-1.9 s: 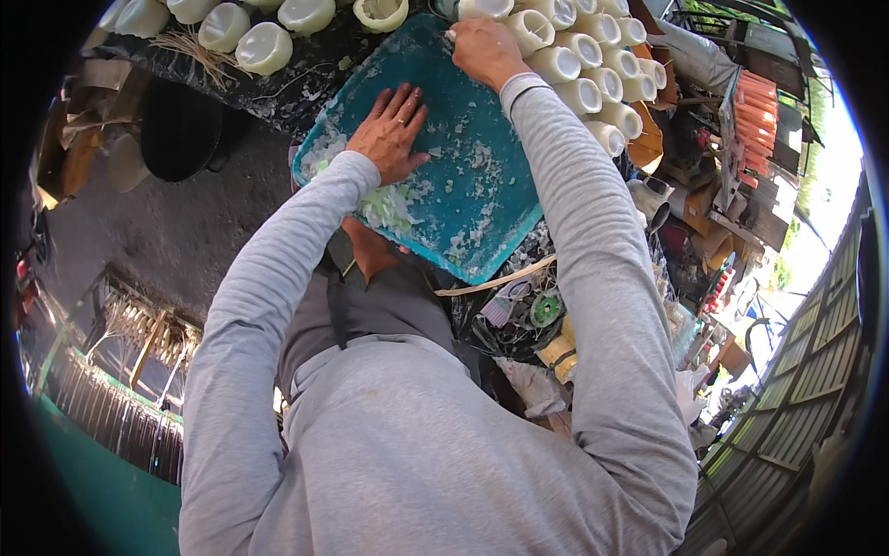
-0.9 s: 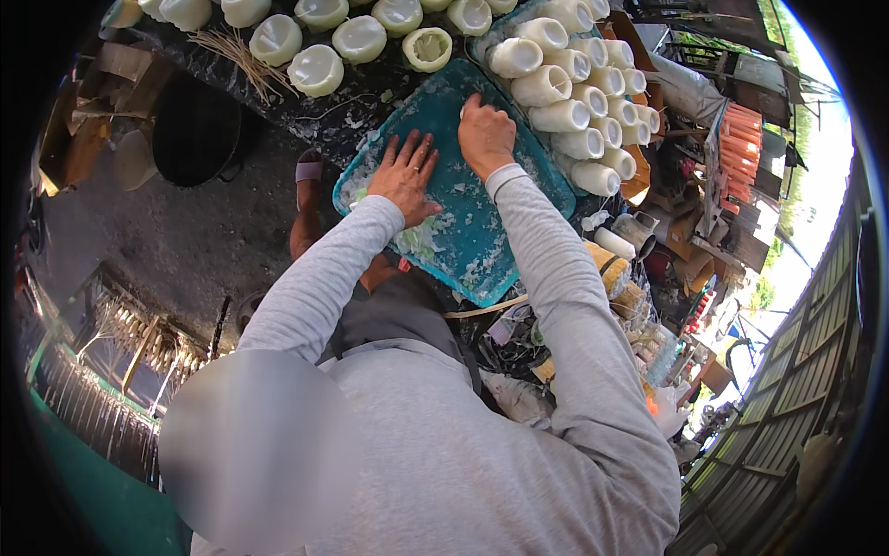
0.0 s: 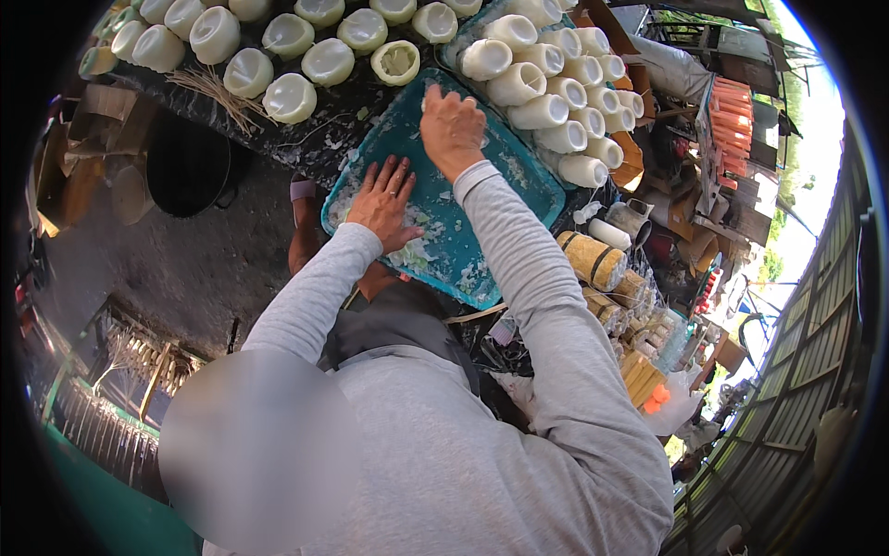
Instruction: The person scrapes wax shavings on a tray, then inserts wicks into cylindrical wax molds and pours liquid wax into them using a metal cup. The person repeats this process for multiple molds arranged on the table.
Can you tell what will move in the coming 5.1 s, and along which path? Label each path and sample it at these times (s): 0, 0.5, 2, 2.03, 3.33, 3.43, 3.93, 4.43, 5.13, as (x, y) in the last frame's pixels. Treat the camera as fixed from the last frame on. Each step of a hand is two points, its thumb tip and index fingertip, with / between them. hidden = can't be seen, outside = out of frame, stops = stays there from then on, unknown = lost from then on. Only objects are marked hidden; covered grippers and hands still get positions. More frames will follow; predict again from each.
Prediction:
metal scraper: (436, 95) (544, 188) (449, 215) (427, 208) (443, 251) (438, 248) (466, 253) (488, 251) (501, 252)
pile of wax shavings: (408, 247) (408, 247) (408, 247) (400, 228) stops
left hand: (419, 231)/(410, 173) (373, 222)/(364, 180) (364, 237)/(358, 189) (363, 240)/(358, 190) (354, 257)/(385, 188) stops
right hand: (427, 103)/(438, 101) (540, 193)/(546, 190) (450, 222)/(454, 221) (439, 220)/(444, 220) (422, 261)/(458, 258) (428, 262)/(457, 258) (454, 261)/(474, 262) (469, 257)/(485, 263) (487, 253)/(498, 261)

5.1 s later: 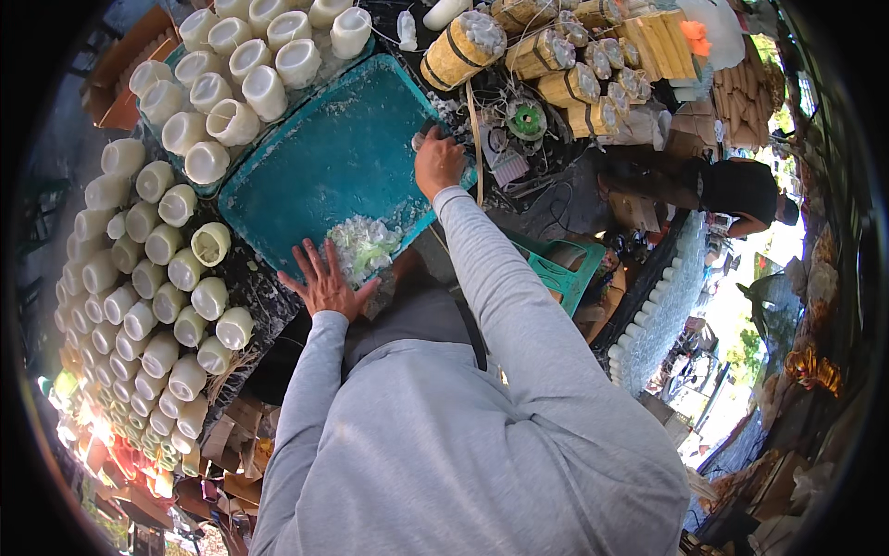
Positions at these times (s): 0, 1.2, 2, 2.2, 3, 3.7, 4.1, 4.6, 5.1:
metal scraper: (426, 135) (432, 137) (434, 170) (426, 175) (410, 185) (390, 200) (373, 199) (367, 222) (398, 203)
pile of wax shavings: (363, 246) (363, 246) (363, 246) (363, 246) (363, 246) (354, 239) (349, 246) (337, 248) (308, 231)
right hand: (421, 151)/(435, 140) (435, 148)/(441, 141) (437, 175)/(443, 156) (418, 178)/(430, 156) (406, 189)/(407, 173) (388, 202)/(389, 188) (401, 192)/(386, 189) (388, 241)/(372, 242) (411, 203)/(396, 212)

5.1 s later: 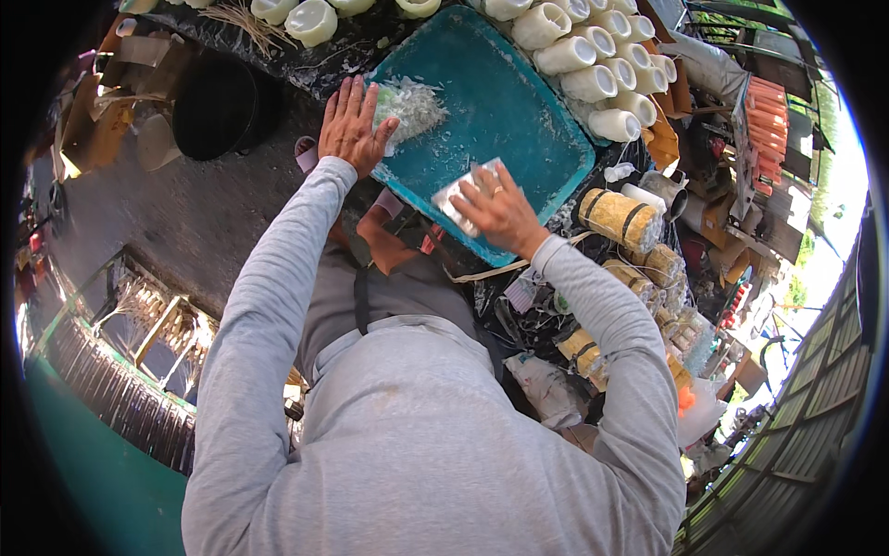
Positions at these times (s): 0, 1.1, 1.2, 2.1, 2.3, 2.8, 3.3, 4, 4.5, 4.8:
metal scraper: (468, 195) (475, 204) (477, 212) (445, 182) (455, 189) (431, 169) (462, 89) (543, 92) (447, 81) (409, 99)
pile of wax shavings: (407, 110) (407, 110) (407, 110) (407, 110) (407, 110) (407, 110) (407, 110) (399, 123) (403, 136) (389, 140)
left hand: (391, 118)/(370, 82) (382, 104)/(365, 73) (366, 100)/(355, 76) (341, 104)/(355, 73) (341, 104)/(356, 74) (349, 101)/(361, 78) (340, 146)/(329, 139) (378, 174)/(368, 145) (387, 185)/(391, 164) (391, 190)/(394, 176)
right hand: (471, 207)/(457, 194) (472, 222)/(457, 204) (468, 224)/(454, 204) (445, 207)/(426, 184) (446, 202)/(425, 180) (427, 180)/(404, 163) (484, 105)/(474, 97) (540, 99)/(541, 95) (455, 87)/(449, 72) (429, 104)/(426, 95)

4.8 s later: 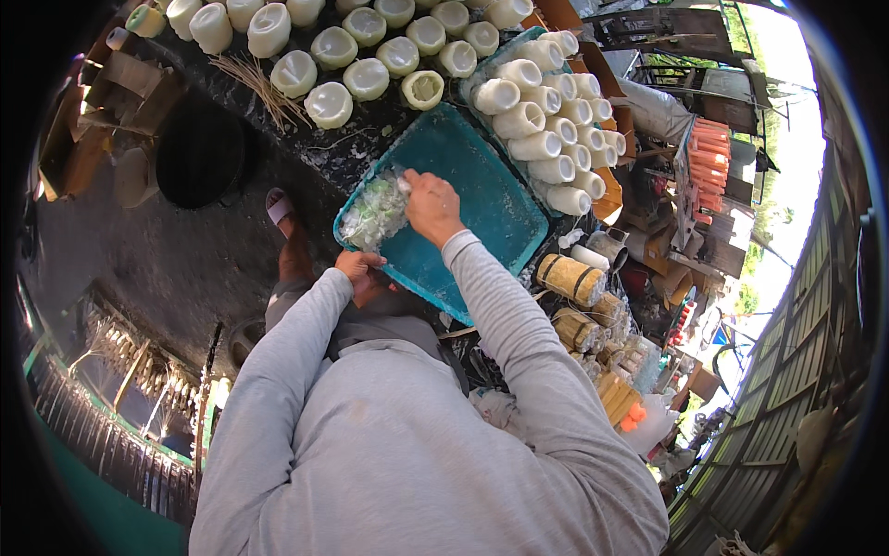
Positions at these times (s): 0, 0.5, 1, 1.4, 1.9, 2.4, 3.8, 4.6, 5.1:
teal plastic tray: (444, 213) (417, 229) (386, 218) (170, 189) (69, 220) hidden hidden hidden (95, 460)
metal scraper: (401, 181) (511, 198) (480, 172) (198, 71) (67, 136) hidden hidden hidden (78, 451)
pile of wax shavings: (375, 210) (351, 237) (295, 244) (130, 212) (59, 232) hidden hidden hidden (105, 469)
left hand: (381, 260)/(382, 246) (354, 292)/(353, 278) (301, 316)/(292, 279) (125, 291)/(120, 275) (55, 290)/(59, 284) unknown
right hand: (419, 188)/(416, 177) (512, 209)/(520, 192) (476, 164)/(468, 146) (186, 70)/(194, 59) (60, 138)/(63, 131) unknown

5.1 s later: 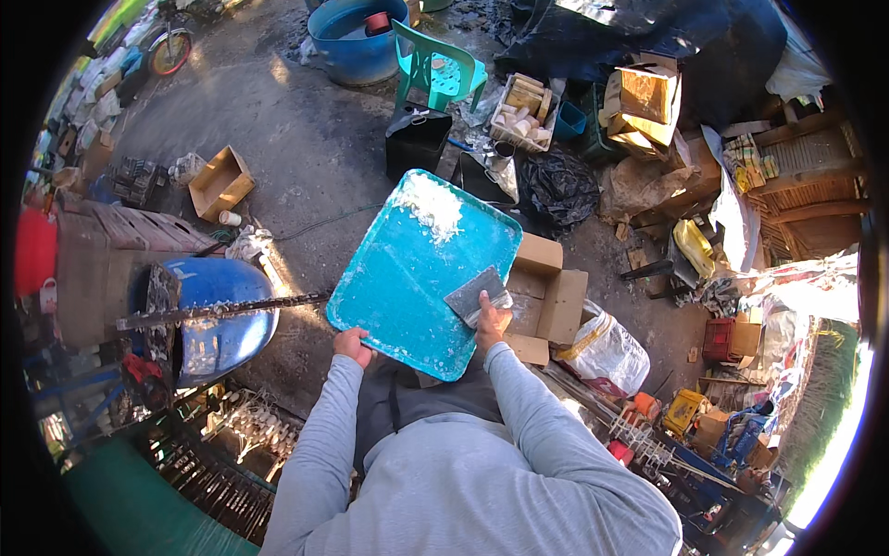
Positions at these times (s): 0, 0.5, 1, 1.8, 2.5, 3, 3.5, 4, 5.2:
teal plastic tray: (425, 274) (417, 220) (426, 171) (436, 147) (411, 156) (400, 134) (389, 124) (364, 114) (375, 131)
metal scraper: (478, 297) (463, 236) (472, 172) (479, 144) (416, 173) (420, 138) (422, 110) (408, 112) (427, 135)
pile of wax shavings: (429, 206) (427, 167) (427, 138) hidden hidden hidden hidden hidden hidden
left hand: (363, 332)/(358, 319) (357, 253)/(357, 246) (380, 188)/(382, 190) (393, 164)/(397, 165) (403, 185)/(404, 184) (387, 159)/(386, 156) (366, 153)/(368, 149) (340, 133)/(347, 116) (367, 136)/(373, 128)
right hand: (481, 292)/(484, 293) (464, 230)/(470, 236) (470, 166)/(476, 172) (480, 141)/(486, 143) (431, 170)/(420, 169) (424, 143)/(422, 143) (425, 114)/(429, 115) (415, 117)/(410, 110) (428, 139)/(425, 136)

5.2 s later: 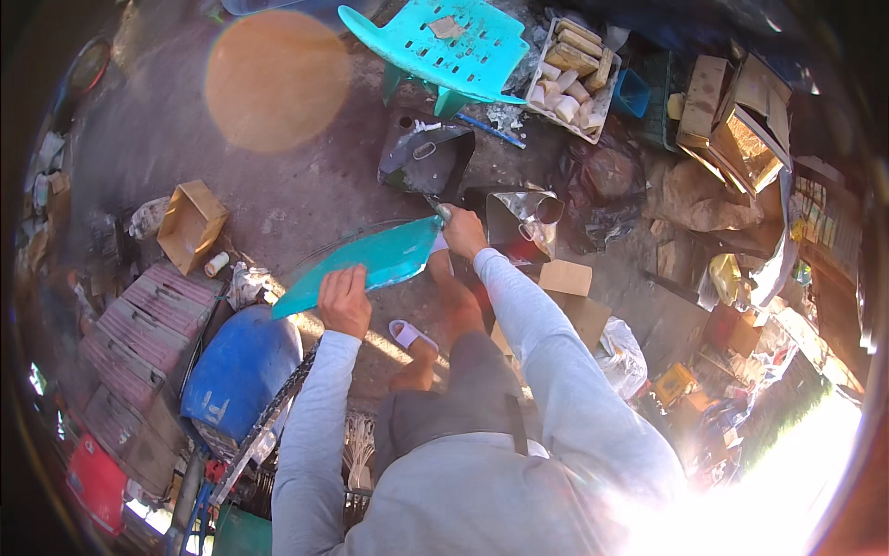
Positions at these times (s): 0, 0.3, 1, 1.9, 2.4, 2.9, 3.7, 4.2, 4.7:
teal plastic tray: (364, 264) (383, 271) (388, 255) (374, 259) (373, 247) (366, 242) (375, 312) (321, 366) (318, 353)
metal scraper: (440, 210) (436, 249) (427, 210) (432, 200) (434, 185) (455, 268) (471, 170) (433, 198) (471, 288)
left hand: (355, 280)/(359, 262) (353, 324)/(354, 288) (380, 304)/(376, 268) (396, 307)/(402, 282) (407, 298)/(412, 273) (406, 291)/(407, 275) (325, 383)/(324, 359) (293, 436)/(286, 420) (277, 397)/(272, 395)
right hand: (443, 223)/(436, 206) (440, 257)/(436, 227) (437, 221)/(427, 198) (444, 207)/(429, 196) (445, 195)/(430, 181) (487, 265)/(460, 253) (471, 179)/(473, 168) (443, 205)/(442, 197) (478, 288)/(478, 282)

